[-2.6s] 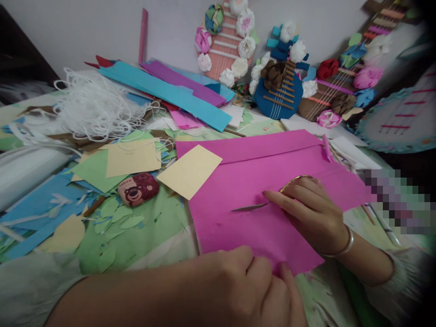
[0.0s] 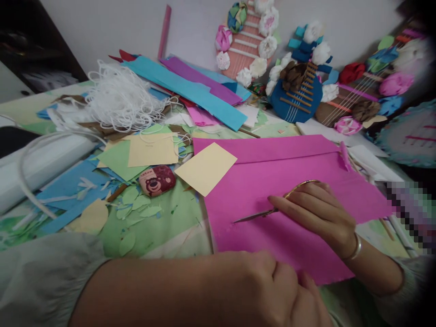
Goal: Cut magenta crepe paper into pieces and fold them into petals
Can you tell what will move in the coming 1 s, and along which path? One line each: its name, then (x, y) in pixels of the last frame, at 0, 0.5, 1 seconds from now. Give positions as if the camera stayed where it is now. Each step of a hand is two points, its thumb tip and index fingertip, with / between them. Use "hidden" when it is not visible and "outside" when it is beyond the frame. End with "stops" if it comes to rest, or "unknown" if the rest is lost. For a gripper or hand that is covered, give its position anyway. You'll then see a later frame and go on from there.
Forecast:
gold-handled scissors: (281, 207) (276, 210) (273, 212)
right hand: (289, 208)/(272, 199) (286, 208)/(267, 199) (282, 209)/(262, 198)

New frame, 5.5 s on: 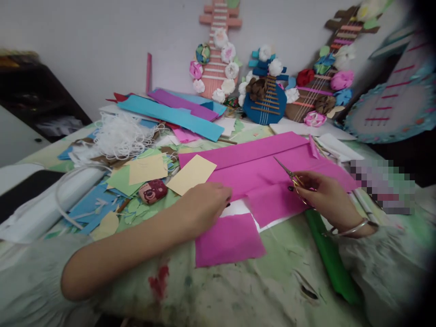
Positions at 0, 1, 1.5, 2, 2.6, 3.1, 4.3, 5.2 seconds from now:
gold-handled scissors: (296, 181) (307, 178) (309, 170) (324, 212) (355, 234) (295, 169) (300, 168) (300, 168)
small magenta crepe paper piece: (229, 239) (245, 228) (243, 198) (245, 194) (239, 180) (236, 176) (250, 170) (246, 170)
left hand: (226, 204)/(224, 207) (235, 221)/(236, 222) (256, 192)/(247, 190) (256, 189)/(246, 188) (242, 182)/(239, 172) (239, 175)/(239, 156) (240, 189)/(248, 169) (245, 185)/(251, 186)
right hand: (292, 184)/(290, 175) (307, 179)/(300, 174) (307, 174)/(302, 166) (322, 217)/(317, 208) (350, 242)/(353, 232) (298, 173)/(293, 167) (267, 182)/(257, 182) (264, 191)/(248, 177)

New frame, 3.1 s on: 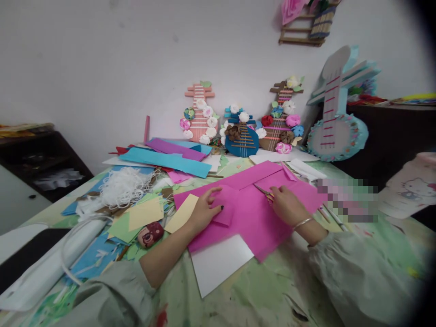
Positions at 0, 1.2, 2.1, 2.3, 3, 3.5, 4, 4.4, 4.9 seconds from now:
small magenta crepe paper piece: (222, 208) (232, 201) (230, 201) (233, 201) (232, 201) (235, 208) stops
left hand: (224, 207)/(223, 190) (227, 219)/(232, 200) (230, 215)/(235, 215) (229, 213)/(234, 213) (227, 210)/(233, 208) (229, 223)/(234, 225) (226, 217)/(233, 221) (227, 219)/(233, 223) (229, 218)/(234, 218)
right hand: (273, 197)/(269, 192) (247, 209)/(240, 211) (248, 217)/(232, 207) (245, 217)/(237, 217) (245, 221)/(236, 211) (251, 217)/(245, 223) (250, 228)/(240, 218) (247, 218)/(243, 222) (242, 218)/(237, 225)

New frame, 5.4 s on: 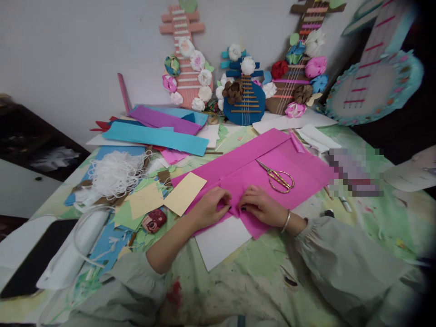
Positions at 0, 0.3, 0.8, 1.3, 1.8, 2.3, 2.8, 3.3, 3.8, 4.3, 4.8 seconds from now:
left hand: (228, 206)/(232, 203) (229, 205)/(231, 207) (232, 206)/(234, 209) (226, 219)/(233, 210) (224, 227)/(232, 214) (223, 226)/(231, 212) (224, 227)/(233, 213) (224, 227)/(233, 213) (224, 228)/(234, 213) stops
right hand: (243, 206)/(238, 211) (240, 206)/(237, 204) (240, 206)/(238, 205) (239, 205)/(238, 206) (239, 205)/(239, 206) (238, 204)/(238, 206) (238, 204)/(238, 204) (237, 204)/(237, 204) (236, 203)/(237, 203) (237, 203)/(236, 203) (237, 201)/(241, 199)

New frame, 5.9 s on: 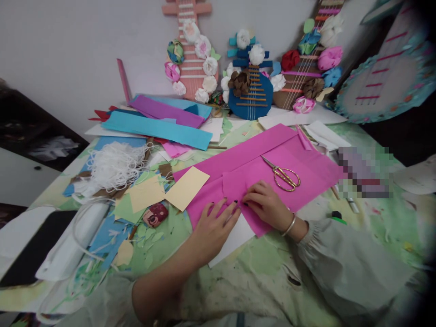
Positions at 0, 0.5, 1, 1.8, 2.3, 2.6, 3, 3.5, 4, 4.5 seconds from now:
right hand: (247, 200)/(242, 203) (247, 207)/(238, 208) (246, 208)/(238, 208) (245, 210)/(236, 207) (244, 211)/(237, 208) (244, 211)/(238, 209) (246, 209)/(236, 208) (253, 208)/(243, 205) (254, 204)/(248, 203) (242, 212)/(231, 205)

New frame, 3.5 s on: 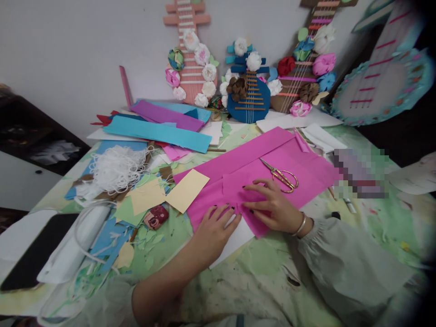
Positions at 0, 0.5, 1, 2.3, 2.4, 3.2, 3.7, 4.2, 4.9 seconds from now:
small magenta crepe paper piece: (235, 193) (235, 192) (234, 193) (231, 182) (232, 191) (234, 197) (238, 204) (238, 197) (232, 200)
left hand: (226, 228)/(240, 216) (227, 228)/(240, 216) (229, 231)/(240, 218) (215, 208)/(210, 185) (219, 211)/(220, 193) (225, 216)/(230, 215) (228, 225)/(236, 222) (233, 224)/(230, 201) (223, 213)/(228, 210)
right hand: (252, 210)/(243, 207) (253, 205)/(247, 204) (241, 213)/(230, 207) (244, 196)/(236, 197) (243, 205)/(237, 208) (247, 208)/(240, 210) (245, 209)/(230, 197) (250, 201)/(240, 197) (244, 205)/(237, 202)

